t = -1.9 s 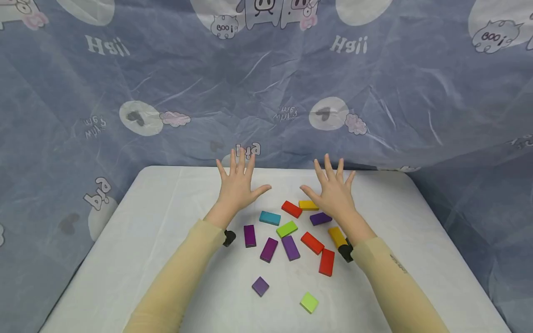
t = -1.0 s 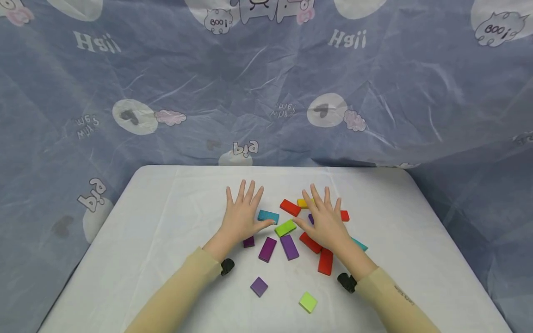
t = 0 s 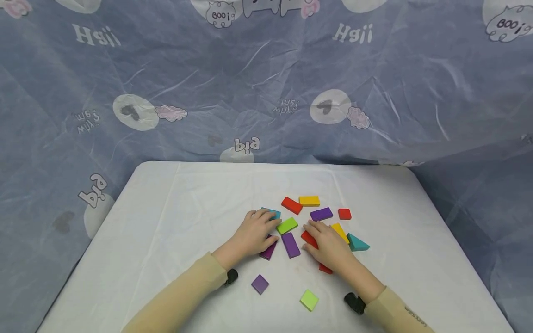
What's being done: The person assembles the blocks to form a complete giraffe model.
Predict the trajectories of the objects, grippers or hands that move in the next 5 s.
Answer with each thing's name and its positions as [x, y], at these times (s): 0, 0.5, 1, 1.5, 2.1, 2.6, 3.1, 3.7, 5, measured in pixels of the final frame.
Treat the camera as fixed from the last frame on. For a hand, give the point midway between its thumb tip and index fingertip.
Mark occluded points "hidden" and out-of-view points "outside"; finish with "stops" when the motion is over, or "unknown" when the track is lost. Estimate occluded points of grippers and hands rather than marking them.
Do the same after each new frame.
lime green rectangular block: [287, 226] [289, 225] [288, 227] [283, 240] stops
violet rectangular block: [291, 245] [291, 245] [291, 245] [291, 245] [291, 245] [291, 245] [291, 245] [291, 245] [302, 257]
left hand: [286, 229] [292, 227] [293, 229] [287, 241] stops
right hand: [309, 237] [314, 240] [316, 241] [315, 241] [306, 242] [304, 242] [304, 242] [304, 242] [307, 262]

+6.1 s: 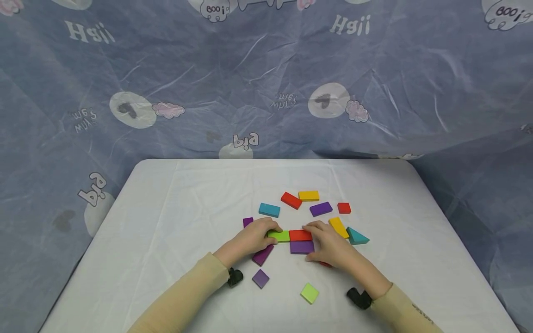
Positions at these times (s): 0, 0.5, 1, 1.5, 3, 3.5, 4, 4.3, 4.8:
dark purple rectangular block: [262, 255] [262, 255] [262, 255] [262, 255] [273, 250] [278, 248] stops
left hand: [286, 237] [286, 237] [286, 236] [285, 234] [276, 254] [282, 250] [288, 243] stops

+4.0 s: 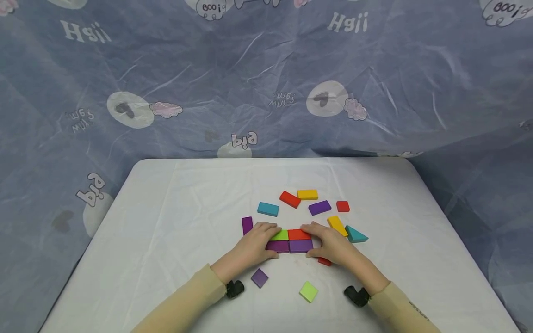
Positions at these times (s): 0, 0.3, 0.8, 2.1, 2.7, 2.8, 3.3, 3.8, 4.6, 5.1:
blue rectangular block: [268, 209] [268, 209] [268, 209] [269, 210] [282, 240] [284, 252] [282, 276] [283, 284] [274, 273] [272, 267]
left hand: [287, 242] [287, 243] [287, 243] [274, 209] [288, 241] [289, 253] [288, 275] [297, 292] [281, 275] [280, 272]

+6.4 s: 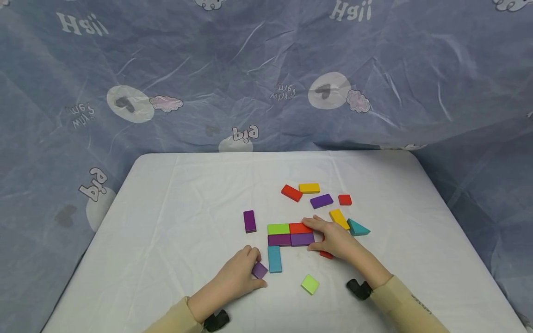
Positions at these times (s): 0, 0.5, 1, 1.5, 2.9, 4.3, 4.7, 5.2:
purple square block: [259, 270] [264, 283] [274, 286] [276, 280] stops
left hand: [270, 275] [271, 288] [278, 289] [281, 285] [282, 254] [283, 253] unknown

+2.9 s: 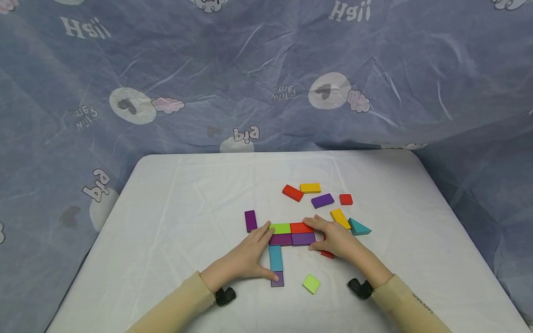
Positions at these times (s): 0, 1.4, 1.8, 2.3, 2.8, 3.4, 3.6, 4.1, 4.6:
red rectangular block: [327, 254] [327, 254] [327, 254] [327, 244] [323, 257] [312, 262] [312, 260] stops
right hand: [313, 234] [313, 232] [323, 241] [331, 248] [328, 263] [317, 266] [317, 265] stops

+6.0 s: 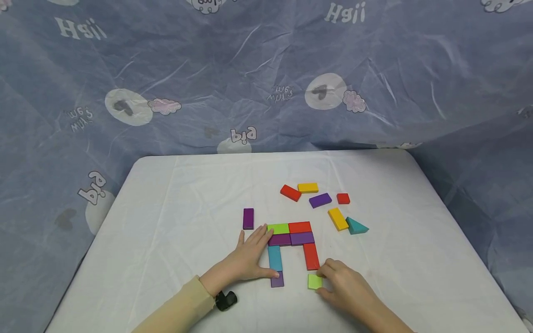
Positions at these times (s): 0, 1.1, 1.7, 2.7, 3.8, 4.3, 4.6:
right hand: [323, 287] [323, 278] [325, 257] [312, 242] stops

